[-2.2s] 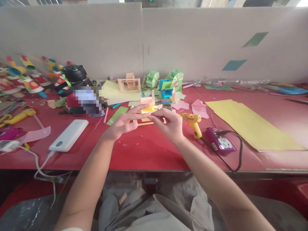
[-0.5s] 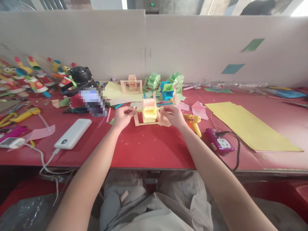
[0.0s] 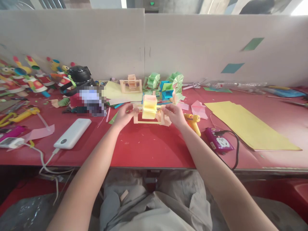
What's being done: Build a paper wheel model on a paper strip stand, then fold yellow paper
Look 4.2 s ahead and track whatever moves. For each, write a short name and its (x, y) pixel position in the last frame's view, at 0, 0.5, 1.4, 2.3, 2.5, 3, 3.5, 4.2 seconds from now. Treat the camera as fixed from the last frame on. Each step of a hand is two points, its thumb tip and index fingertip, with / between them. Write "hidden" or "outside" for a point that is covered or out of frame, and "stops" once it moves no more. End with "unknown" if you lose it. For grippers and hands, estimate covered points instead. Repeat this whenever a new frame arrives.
left hand: (139, 109)/(137, 106) (140, 112)/(140, 110) (142, 116)/(144, 112) (137, 106)/(138, 107) stops
right hand: (161, 108)/(162, 110) (161, 108)/(162, 111) (160, 110)/(161, 112) (158, 112)/(155, 109) (159, 111)/(157, 115) (157, 113)/(157, 118) (159, 111)/(158, 116) (158, 111)/(159, 119)

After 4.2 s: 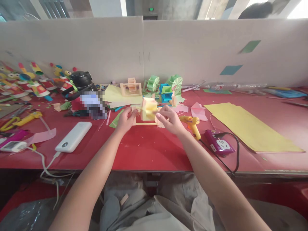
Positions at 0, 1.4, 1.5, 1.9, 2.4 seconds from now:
yellow and peach paper wheel model with stand: (149, 110) (145, 99) (146, 97) (148, 71) (161, 72)
left hand: (137, 109)/(138, 111) (134, 97)/(136, 100) (136, 96)/(137, 99) (142, 78)/(140, 72) (125, 101)/(128, 99)
right hand: (157, 114)/(158, 122) (152, 113)/(156, 112) (152, 111)/(159, 110) (157, 85)/(157, 89) (140, 94)/(138, 95)

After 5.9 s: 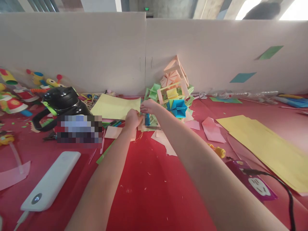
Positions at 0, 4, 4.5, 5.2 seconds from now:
curled pale yellow paper sheet: (117, 107) hidden (129, 100) (119, 103)
left hand: (141, 115)/(139, 114) (141, 117)/(137, 108) (122, 102)/(121, 102) (121, 109)/(112, 105)

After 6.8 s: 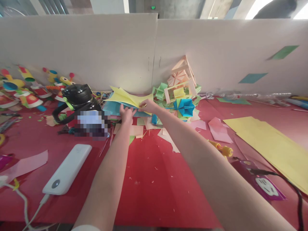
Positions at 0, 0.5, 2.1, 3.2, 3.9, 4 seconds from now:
pale yellow paper sheet: (132, 102) (132, 104) (127, 93) (148, 166) (150, 136) (155, 126)
curled pale yellow paper sheet: (128, 96) (129, 98) (114, 111) stops
left hand: (134, 107)/(122, 100) (133, 109)/(125, 101) (136, 107)/(133, 106) (135, 166)/(128, 147) (133, 142)/(126, 131) (133, 136)/(125, 128)
right hand: (139, 111)/(139, 107) (140, 110)/(138, 109) (146, 89)/(140, 88) (162, 155)/(163, 147) unknown

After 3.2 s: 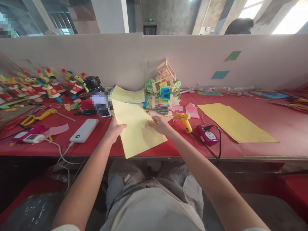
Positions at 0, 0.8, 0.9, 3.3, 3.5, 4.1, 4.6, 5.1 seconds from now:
pale yellow paper sheet: (137, 128) (138, 106) (139, 96) (137, 107) (144, 102) (145, 104) (139, 112) (139, 111)
pale yellow paper sheet: hidden hidden hidden (134, 106) (132, 105) (123, 99) hidden hidden
left hand: (128, 125)/(124, 115) (127, 108)/(122, 103) (126, 102)/(122, 99) (122, 107)/(122, 109) unknown

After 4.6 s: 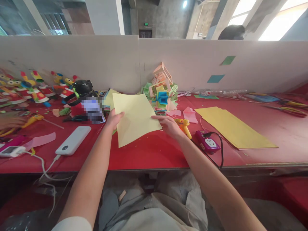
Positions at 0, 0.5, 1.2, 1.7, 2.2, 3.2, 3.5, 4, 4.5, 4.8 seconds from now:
pale yellow paper sheet: (135, 118) (135, 118) (141, 123) (141, 138) (147, 130) (150, 137) (150, 138) (150, 138) (148, 136) (147, 135)
left hand: (126, 113)/(123, 109) (126, 122)/(128, 115) (120, 123)/(129, 119) (142, 126)/(145, 125) (139, 121)/(138, 117) (141, 118)/(139, 118) (141, 118)/(139, 118) (140, 118)/(139, 119) (139, 118)/(137, 118) (139, 118)/(136, 118)
right hand: (160, 121)/(152, 117) (153, 122)/(155, 123) (159, 117)/(161, 116) (150, 124)/(153, 123) (157, 117)/(154, 116) (152, 126)/(152, 120) (152, 125)/(152, 120) (152, 126)/(152, 120) (158, 117)/(158, 120) (160, 116)/(160, 120)

